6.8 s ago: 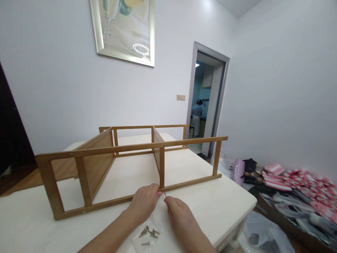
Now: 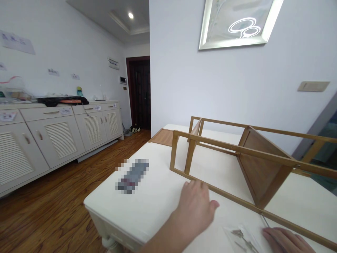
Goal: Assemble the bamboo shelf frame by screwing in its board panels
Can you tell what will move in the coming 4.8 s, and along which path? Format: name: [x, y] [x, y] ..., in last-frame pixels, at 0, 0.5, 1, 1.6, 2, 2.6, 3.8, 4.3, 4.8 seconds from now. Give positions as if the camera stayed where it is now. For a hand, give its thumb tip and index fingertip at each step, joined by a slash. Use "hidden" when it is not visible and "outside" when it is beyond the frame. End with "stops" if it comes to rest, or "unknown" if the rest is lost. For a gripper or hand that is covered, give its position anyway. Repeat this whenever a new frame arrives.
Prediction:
metal hex key: hidden hidden [266, 223] [268, 224] [270, 228] [272, 227] stops
left hand: [216, 201]/[208, 194] [255, 207]/[246, 197] [257, 209]/[248, 206] [252, 207]/[250, 208] [251, 206]/[251, 207] stops

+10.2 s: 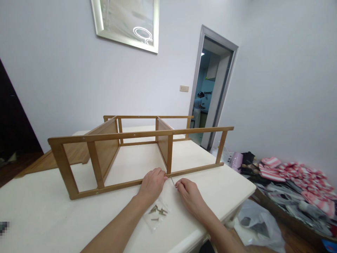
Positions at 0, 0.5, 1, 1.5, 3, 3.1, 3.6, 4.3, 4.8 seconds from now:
metal hex key: [173, 183] [174, 184] [173, 183] [173, 183] [172, 184] [172, 184] [175, 185] [179, 176] [194, 161]
left hand: [164, 176]/[164, 176] [164, 176]/[164, 176] [164, 176]/[165, 176] [164, 176]/[164, 176] [164, 176]/[165, 178] [164, 176]/[165, 179] [164, 177]/[164, 181] [164, 181]/[166, 183] [176, 147]/[178, 142]
right hand: [180, 182]/[178, 189] [178, 187]/[177, 186] [180, 185]/[178, 189] [180, 184]/[178, 188] [179, 187]/[177, 193] [179, 187]/[177, 193] [181, 186]/[179, 192] [186, 181]/[183, 183] [202, 170]/[199, 168]

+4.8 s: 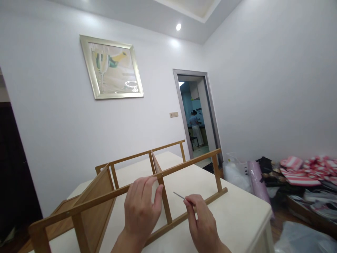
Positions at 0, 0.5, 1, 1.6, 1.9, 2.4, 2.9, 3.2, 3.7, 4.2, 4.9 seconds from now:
metal hex key: [180, 196] [165, 180] [165, 179] [163, 180] [162, 178] [162, 178] [162, 179] stops
left hand: [158, 186]/[158, 180] [159, 176]/[161, 170] [159, 176]/[161, 172] [159, 177]/[161, 172] stops
right hand: [189, 204]/[185, 202] [172, 185]/[167, 185] [173, 184]/[166, 181] [169, 184]/[163, 186] [166, 185]/[162, 184] [170, 191]/[161, 182] [164, 182]/[164, 186] [167, 177]/[168, 184] [165, 176]/[166, 177] [170, 184]/[164, 180] [166, 182]/[171, 194]

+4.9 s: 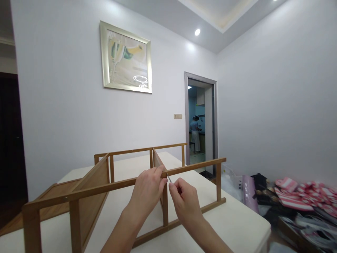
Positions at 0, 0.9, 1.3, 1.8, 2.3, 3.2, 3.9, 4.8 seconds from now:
left hand: [162, 177]/[165, 171] [166, 186]/[167, 193] [168, 186]/[171, 196] [168, 186]/[169, 197] [151, 172]/[152, 173] [151, 175]/[151, 180] stops
right hand: [172, 182]/[176, 195] [170, 182]/[172, 194] [174, 185]/[170, 185] [174, 189]/[169, 182] [170, 189]/[169, 184] [172, 176]/[176, 189] [174, 176]/[174, 189] [175, 182]/[174, 191]

